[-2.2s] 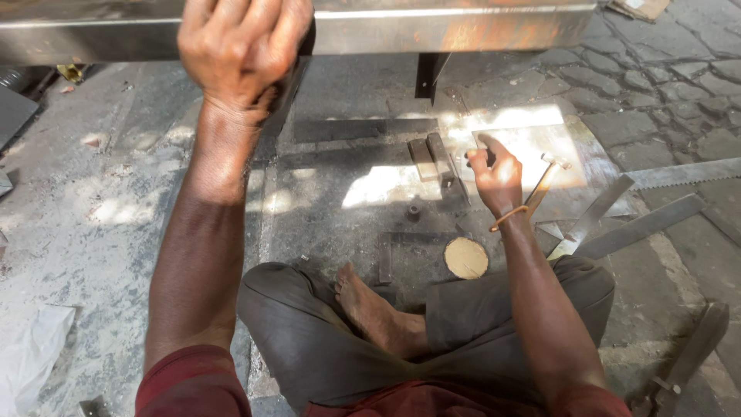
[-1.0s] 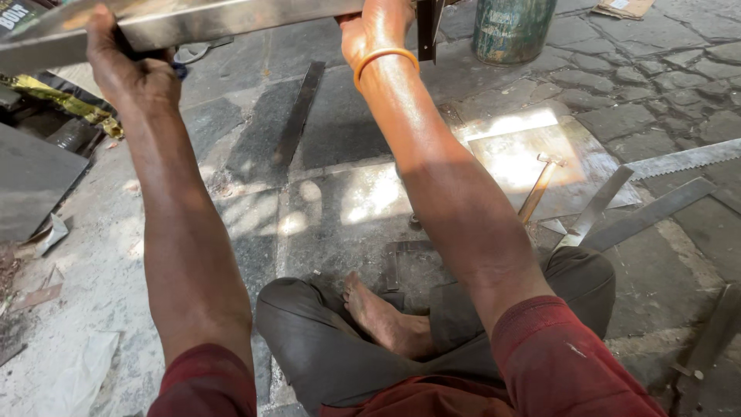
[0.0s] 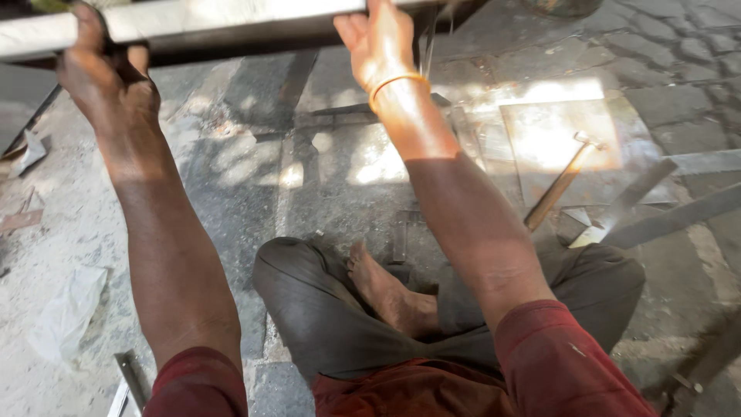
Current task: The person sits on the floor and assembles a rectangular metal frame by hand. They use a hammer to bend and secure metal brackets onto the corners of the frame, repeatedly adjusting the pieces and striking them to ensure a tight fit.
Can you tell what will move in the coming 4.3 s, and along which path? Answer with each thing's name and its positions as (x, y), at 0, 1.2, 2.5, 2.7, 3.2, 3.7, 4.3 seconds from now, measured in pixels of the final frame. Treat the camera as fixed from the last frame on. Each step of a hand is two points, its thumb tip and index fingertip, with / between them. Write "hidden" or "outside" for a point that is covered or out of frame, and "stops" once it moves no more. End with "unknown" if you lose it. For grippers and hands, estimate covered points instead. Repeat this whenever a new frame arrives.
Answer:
rectangular steel tray frame with bracket: (220, 32) (282, 171) (271, 161) (271, 161) (298, 153) (310, 155) (310, 165)
steel try square: (411, 217) (411, 217) (415, 208) (414, 202) (410, 197) (410, 188) (405, 196)
left hand: (84, 23)/(101, 23) (194, 165)/(198, 170) (408, 234)/(406, 225) (368, 192)/(361, 179) (322, 156)/(311, 140) (322, 163)/(309, 145) (325, 170)/(309, 155)

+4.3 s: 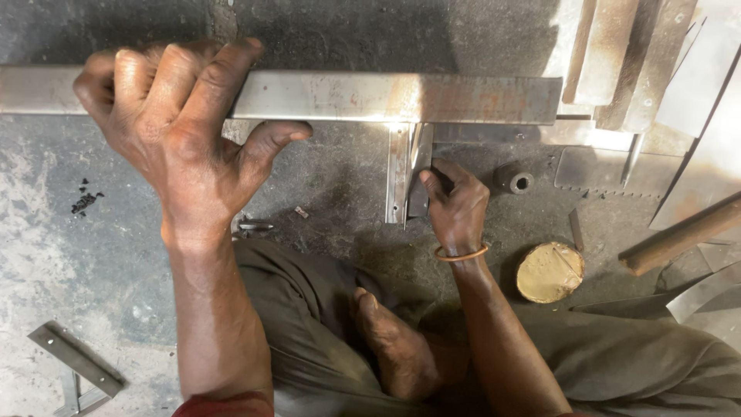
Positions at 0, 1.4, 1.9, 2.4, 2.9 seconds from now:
rectangular steel tray frame with bracket: (261, 95) (150, 141) (82, 187) (110, 140) (110, 123)
steel try square: (475, 134) (476, 266) stops
wooden-handled hammer: (697, 226) (697, 226) (697, 226) (697, 226) (712, 266)
left hand: (310, 147)/(252, 52) (168, 89)/(155, 75) (182, 119)/(174, 109) (224, 91)/(182, 52) (150, 62)/(133, 36)
right hand: (425, 172)/(436, 163) (719, 231)/(711, 229) (499, 236)/(511, 213) (653, 187)/(684, 196) (705, 246)/(714, 241)

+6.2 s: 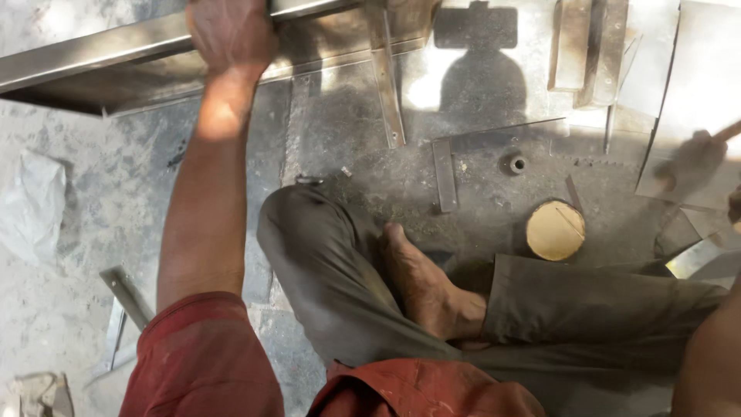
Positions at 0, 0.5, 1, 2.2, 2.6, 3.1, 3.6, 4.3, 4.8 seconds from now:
rectangular steel tray frame with bracket: (214, 49) (247, 39) (282, 28) (310, 17) (308, 18) (292, 23) (267, 17) (258, 56) (299, 36)
steel try square: (472, 140) (472, 140) (498, 125) (462, 67) (465, 63) (461, 58) (459, 63) (504, 126) (504, 126)

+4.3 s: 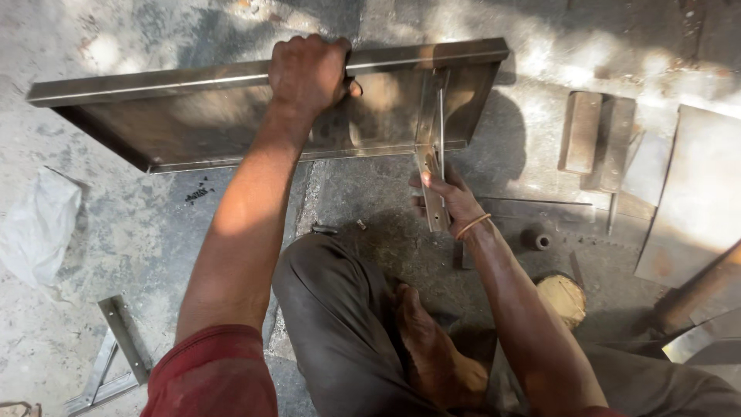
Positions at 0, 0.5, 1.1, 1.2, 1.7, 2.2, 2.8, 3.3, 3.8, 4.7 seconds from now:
rectangular steel tray frame with bracket: (272, 110) (315, 94) (273, 101) (273, 101) (290, 91) (284, 94) (292, 149) (289, 142) (330, 138) (337, 144)
wooden-handled hammer: (709, 284) (709, 284) (709, 284) (709, 284) (709, 284) (709, 284) (709, 284) (735, 259) (701, 249) (484, 222)
left hand: (357, 86)/(339, 53) (364, 66)/(344, 62) (359, 79)/(337, 56) (359, 76)/(338, 50) (363, 57)/(335, 45) (361, 65)/(339, 41) (334, 117)/(324, 86) (381, 129)/(377, 108) (437, 167)/(418, 138) (420, 179)/(402, 183)
right hand: (427, 178)/(435, 160) (431, 183)/(446, 149) (417, 173)/(417, 160) (418, 170)/(413, 164) (423, 168)/(436, 142) (420, 177)/(431, 151) (414, 164)/(399, 164) (672, 229)/(699, 237) (724, 237)/outside (471, 239)/(473, 224)

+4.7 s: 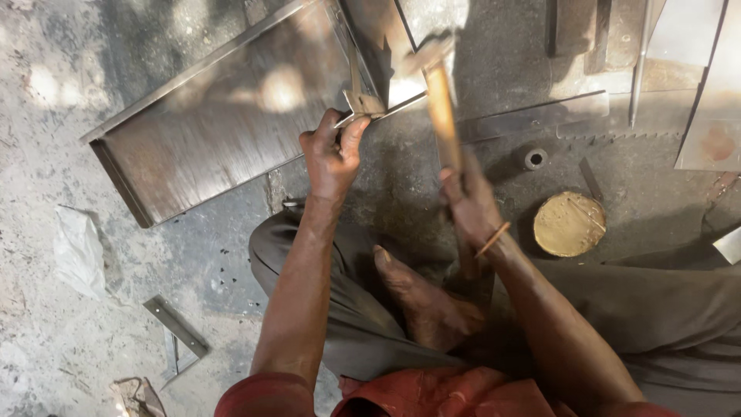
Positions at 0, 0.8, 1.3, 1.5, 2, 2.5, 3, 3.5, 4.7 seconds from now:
rectangular steel tray frame with bracket: (257, 110) (259, 110) (239, 113) (234, 122) (216, 135) (213, 120) (175, 100) (177, 126) (230, 89)
steel try square: (492, 125) (492, 125) (492, 125) (492, 125) (492, 125) (488, 120) (530, 107) (492, 90) (454, 75)
wooden-handled hammer: (449, 145) (514, 115) (439, 169) (555, 135) outside outside stops
left hand: (367, 116)/(353, 126) (362, 120)/(354, 122) (361, 115)/(350, 120) (359, 108)/(347, 110) (330, 153)/(317, 147) (220, 47)/(190, 31) (150, 39)/(146, 37) (182, 94)/(168, 94) (208, 62)/(220, 86)
right hand: (449, 166)/(456, 145) (488, 156)/(490, 144) (458, 179)/(445, 188) (550, 147)/(544, 141) (676, 83)/(699, 56) (440, 175)/(466, 147) (474, 165)/(494, 131) (436, 142)/(448, 125) (418, 133)/(424, 105)

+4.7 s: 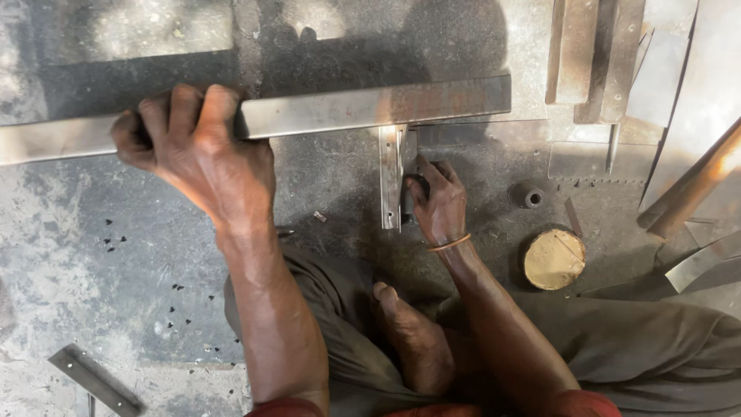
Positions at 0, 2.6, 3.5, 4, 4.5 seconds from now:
rectangular steel tray frame with bracket: (249, 118) (177, 130) (257, 109) (281, 135) (283, 150)
steel try square: (452, 134) (472, 218) (449, 146) (441, 159) (416, 197)
left hand: (230, 88)/(239, 113) (241, 87)/(228, 38) (247, 106)/(255, 98) (274, 111)/(257, 137) (271, 128)/(258, 142)
right hand: (409, 180)/(418, 155) (401, 249)/(433, 215) (409, 186)/(424, 175) (413, 184)/(420, 175) (413, 223)/(428, 193)

